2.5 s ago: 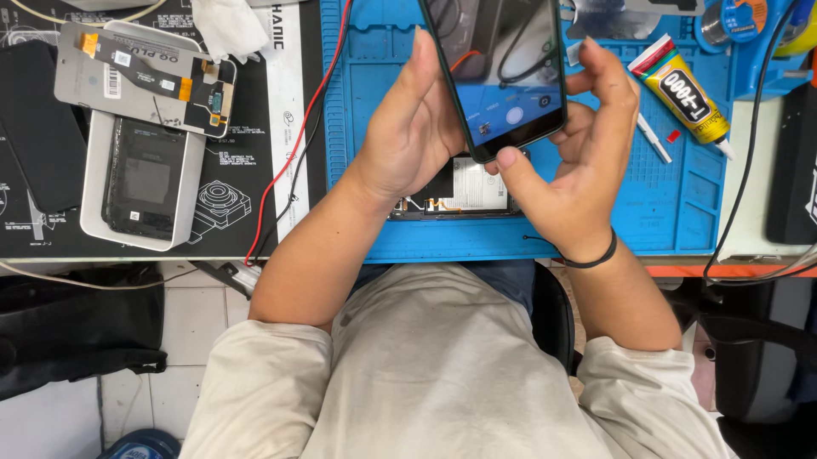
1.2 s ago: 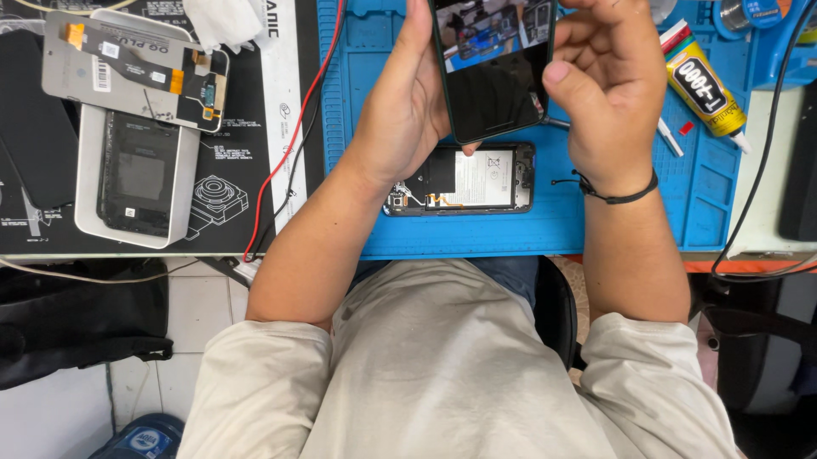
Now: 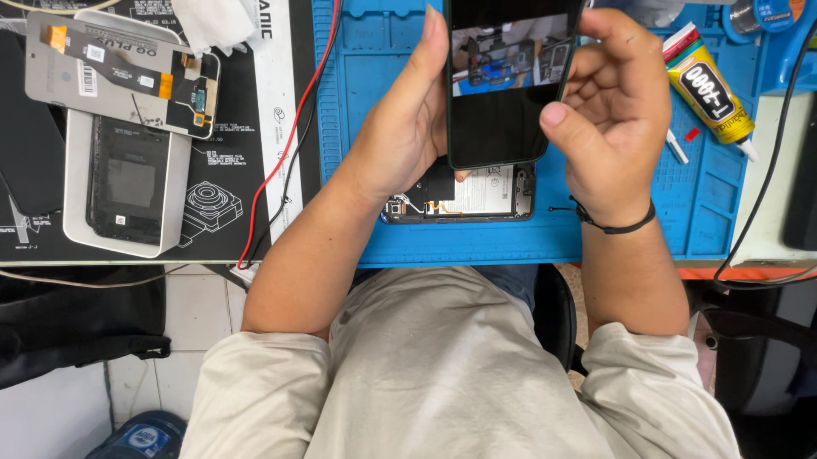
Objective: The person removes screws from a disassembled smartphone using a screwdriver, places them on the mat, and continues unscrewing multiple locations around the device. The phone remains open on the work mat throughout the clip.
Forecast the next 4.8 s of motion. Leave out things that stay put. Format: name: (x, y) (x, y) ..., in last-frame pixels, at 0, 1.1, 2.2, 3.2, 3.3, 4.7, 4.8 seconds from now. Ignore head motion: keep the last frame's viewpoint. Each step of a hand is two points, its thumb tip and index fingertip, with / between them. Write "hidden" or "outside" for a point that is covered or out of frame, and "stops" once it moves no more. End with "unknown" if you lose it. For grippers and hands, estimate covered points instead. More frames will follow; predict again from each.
black smartphone with dark green case: (508, 70) (511, 78) (514, 80) (515, 79) (515, 78) (759, 251) (813, 292)
left hand: (424, 16)/(531, 30) (431, 21)/(539, 36) (432, 22)/(538, 37) (437, 25)/(525, 35) (437, 23)/(529, 35) (480, 84)/(489, 41) (478, 79)/(481, 38)
right hand: (545, 107)/(593, 23) (555, 112)/(601, 24) (555, 112)/(599, 37) (556, 111)/(601, 33) (557, 110)/(602, 33) (705, 311)/(793, 238) (742, 312)/(783, 271)

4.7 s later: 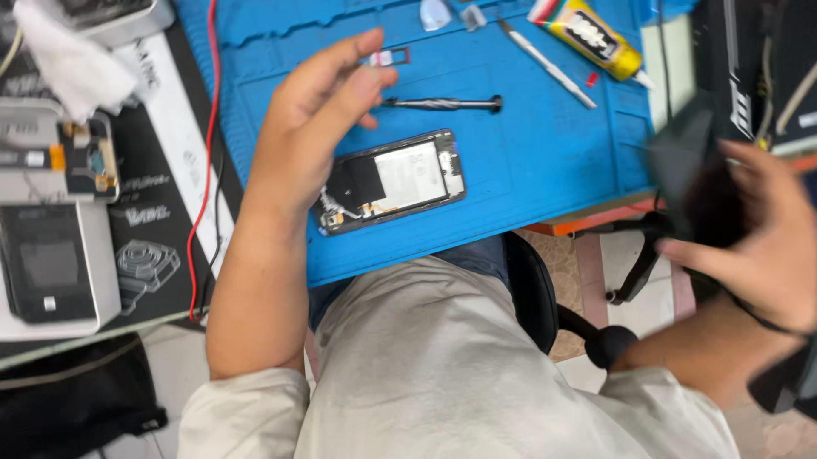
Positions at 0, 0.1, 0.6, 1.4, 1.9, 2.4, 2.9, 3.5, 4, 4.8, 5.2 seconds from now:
black smartphone with dark green case: (700, 179) (762, 206) hidden hidden hidden hidden hidden hidden hidden hidden hidden
metal precision screwdriver: (443, 103) (443, 103) (443, 103) (446, 101) (433, 41) (438, 58) (444, 67) (459, 68) (458, 64) (489, 43) (387, 154)
left hand: (375, 82)/(381, 36) (372, 77)/(372, 36) (348, 78)/(343, 70) (341, 52)/(331, 45) (369, 75)/(354, 43) (381, 77)/(365, 53) (388, 83)/(380, 69) (377, 81)/(370, 73) (372, 79)/(367, 67) unknown
right hand: (664, 249)/(727, 159) (702, 241)/(731, 192) (718, 228)/(742, 215) (482, 110)/(477, 94) (465, 62)/(467, 38) (460, 71)/(460, 51) (471, 77)/(465, 57) (489, 83)/(488, 70) (485, 75)/(487, 65) (526, 74)/(523, 60) (444, 141)/(437, 130)

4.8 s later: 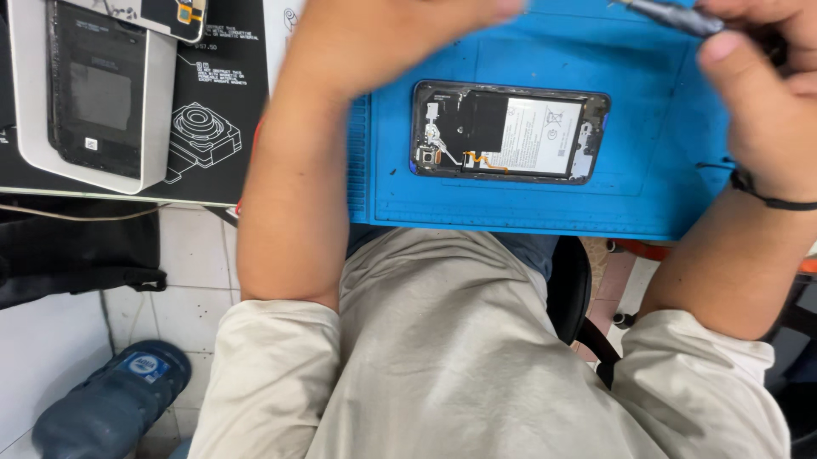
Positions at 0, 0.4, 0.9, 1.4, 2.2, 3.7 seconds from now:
metal precision screwdriver: (689, 19) (559, 116) (470, 127) hidden hidden hidden
right hand: (702, 73)/(702, 55) (606, 126)/(608, 110) (495, 134)/(509, 116) (483, 132)/(526, 104) (485, 130)/(528, 110) (650, 38)/(656, 30)

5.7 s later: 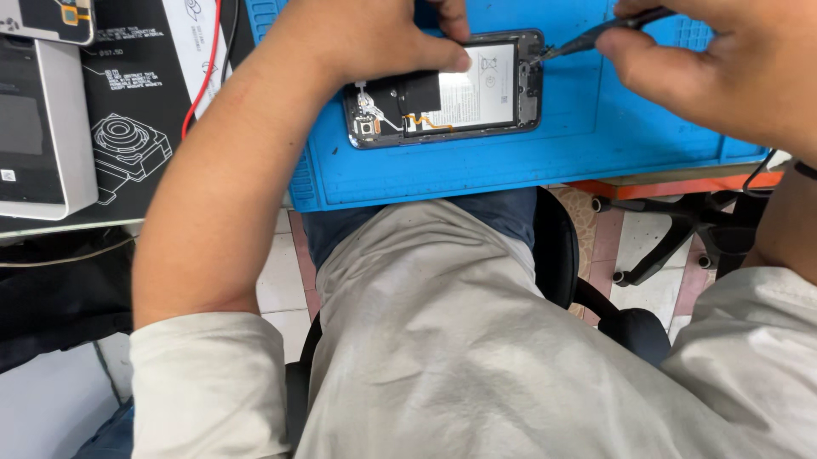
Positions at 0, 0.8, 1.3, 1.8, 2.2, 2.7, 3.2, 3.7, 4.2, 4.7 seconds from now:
metal precision screwdriver: (610, 31) (559, 33) (565, 31) (570, 28) (576, 28) outside outside hidden hidden hidden
right hand: (629, 45)/(632, 19) (554, 43)/(597, 22) (555, 49)/(592, 17) (552, 50)/(604, 22) (571, 49)/(617, 11) outside outside outside outside outside

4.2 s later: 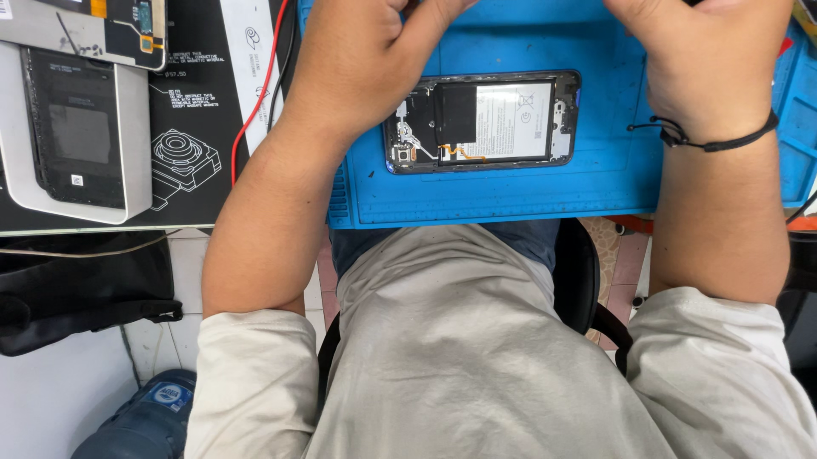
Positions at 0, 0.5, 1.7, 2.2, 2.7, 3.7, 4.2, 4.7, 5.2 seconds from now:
metal precision screwdriver: hidden hidden (617, 115) (595, 116) (590, 119) (607, 110) outside outside outside
left hand: outside/(447, 10) outside (475, 93)/(494, 12) (475, 96)/(489, 19) (477, 96)/(492, 18) (484, 88)/(495, 16) (502, 21)/outside (510, 24)/outside (496, 6)/outside
right hand: outside/(636, 16) (625, 22)/(639, 20) (624, 120)/(657, 100) (607, 133)/(630, 101) (600, 112)/(617, 80) (604, 128)/(648, 98) outside outside outside

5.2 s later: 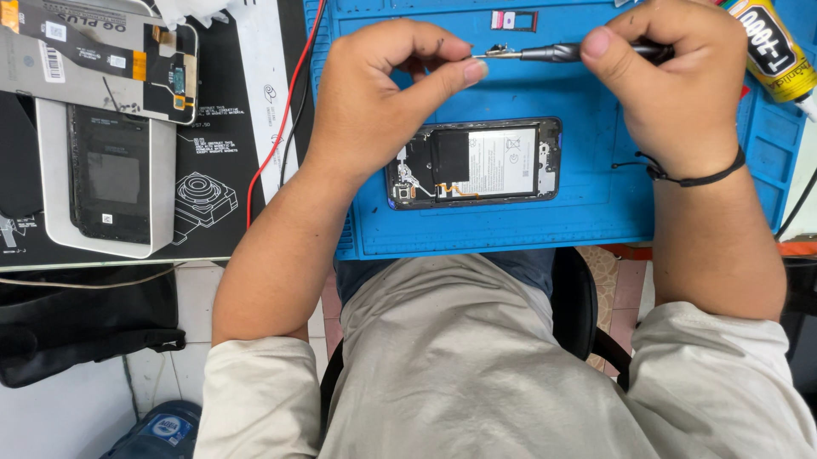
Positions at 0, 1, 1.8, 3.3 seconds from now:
metal precision screwdriver: (574, 52) (575, 67) (573, 74) (575, 167)
left hand: (478, 71)/(464, 53) (485, 92)/(466, 85) (486, 100)/(457, 94) (468, 122)/(450, 105)
right hand: (578, 37)/(593, 52) (573, 64)/(594, 61) (562, 65)/(588, 60) (582, 181)/(589, 151)

